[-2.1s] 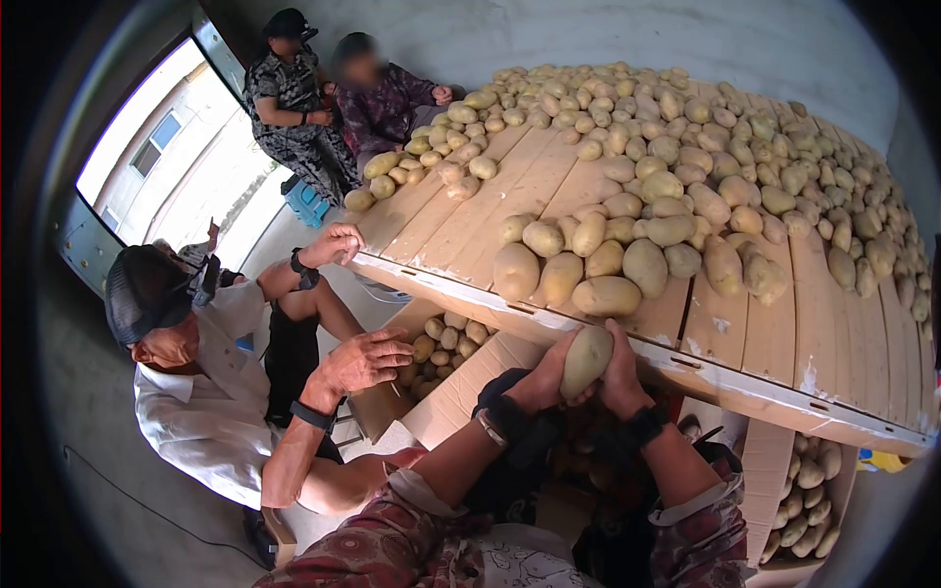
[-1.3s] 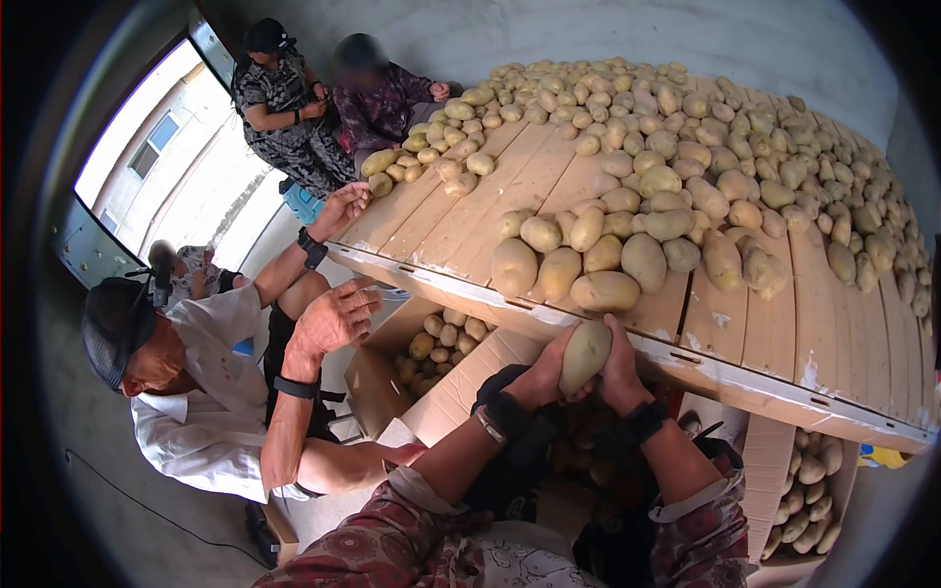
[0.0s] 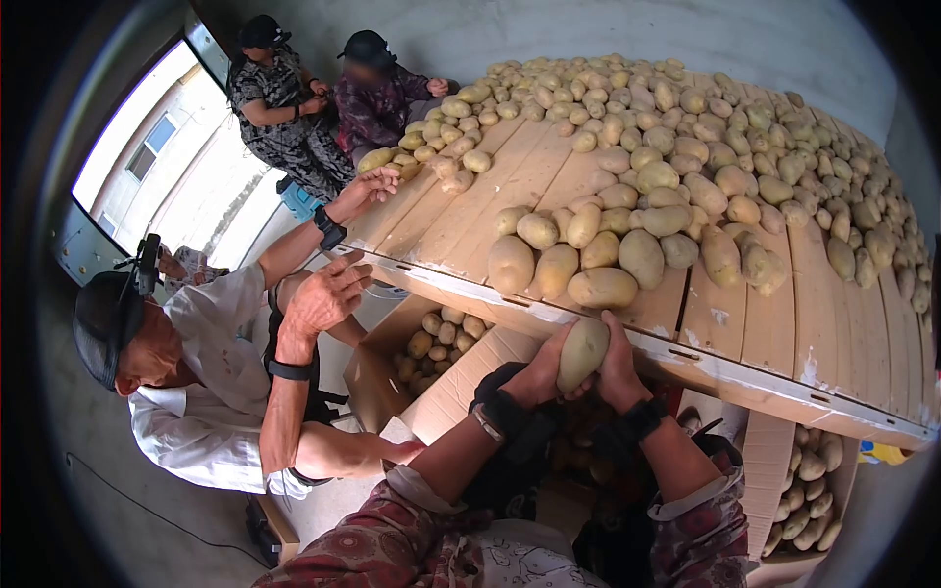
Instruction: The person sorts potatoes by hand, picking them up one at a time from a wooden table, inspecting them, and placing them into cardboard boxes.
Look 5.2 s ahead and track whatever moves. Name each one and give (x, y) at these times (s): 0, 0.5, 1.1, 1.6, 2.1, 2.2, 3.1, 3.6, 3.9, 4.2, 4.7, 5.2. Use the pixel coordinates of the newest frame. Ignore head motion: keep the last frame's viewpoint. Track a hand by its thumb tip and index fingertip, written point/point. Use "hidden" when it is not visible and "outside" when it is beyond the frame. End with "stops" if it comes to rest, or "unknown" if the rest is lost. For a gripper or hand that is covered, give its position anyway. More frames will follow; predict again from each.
large greenish oval potato: (582, 353) (582, 354) (582, 354) (582, 354) (582, 352) (582, 353) (581, 353) (581, 354) (576, 351) (575, 382) (582, 445) (568, 467)
right hand: (610, 310)/(581, 333) (609, 310)/(580, 335) (609, 310)/(581, 332) (607, 310)/(580, 337) (606, 310)/(580, 338) (609, 309)/(581, 333) (608, 309)/(580, 336) (608, 310)/(581, 336) (601, 317)/(581, 344) (580, 381)/(579, 357) (574, 447)/(573, 425) (576, 453)/(573, 439)

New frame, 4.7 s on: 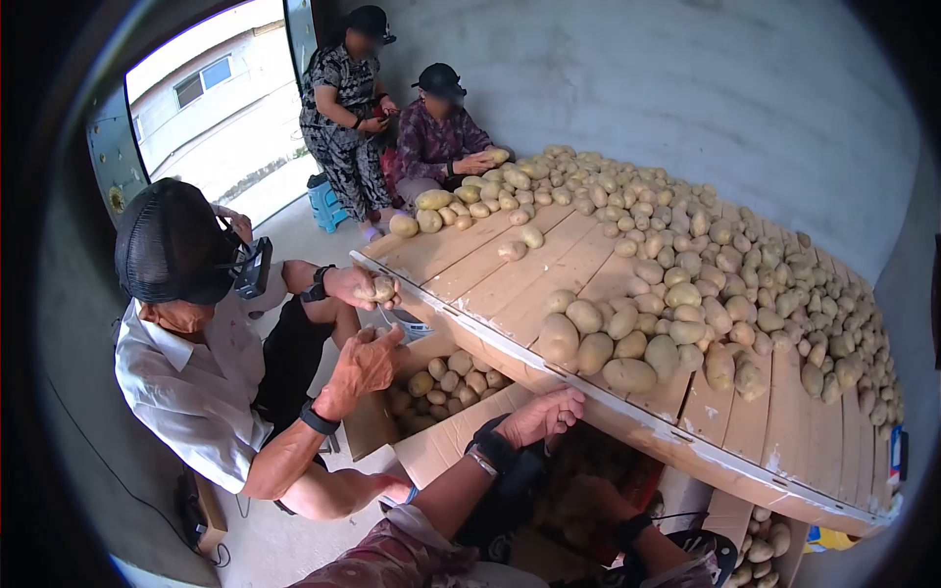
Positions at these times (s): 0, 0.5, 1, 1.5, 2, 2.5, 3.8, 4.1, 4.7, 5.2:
knobby yellowish potato: (750, 378) (750, 378) (750, 378) (750, 378) (750, 378) (750, 378) (725, 378) (713, 386) (682, 394) (678, 398)
left hand: (572, 392)/(580, 401) (571, 390)/(581, 397) (582, 391)/(591, 398) (606, 386)/(621, 397) (607, 379)/(623, 390) (602, 381)/(619, 392) (600, 403)/(615, 395) (608, 405)/(614, 394) (619, 412)/(620, 397) (620, 411)/(620, 395)
right hand: (570, 503)/(571, 485) (580, 506)/(577, 494) (619, 473)/(618, 459) (614, 491)/(611, 473) (616, 494)/(612, 474) (744, 404)/(741, 396) (711, 395)/(726, 373) (699, 405)/(723, 379) (688, 424)/(706, 403) (685, 428)/(698, 393)

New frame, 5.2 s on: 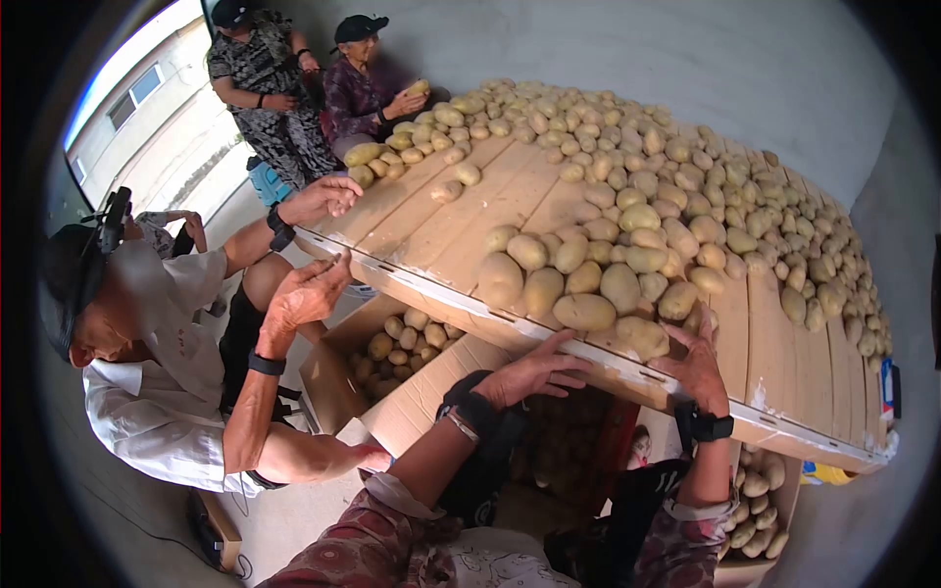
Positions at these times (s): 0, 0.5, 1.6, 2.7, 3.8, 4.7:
knobby yellowish potato: (643, 337) (643, 337) (643, 337) (643, 337) (632, 343) (633, 320)
left hand: (573, 357)/(575, 336) (573, 358)/(583, 345) (555, 354)/(570, 348) stops
right hand: (654, 367)/(665, 327) (653, 362)/(670, 323) (703, 346)/(712, 322) (702, 335)/(697, 323) (623, 371)/(632, 336) (625, 341)/(642, 300)

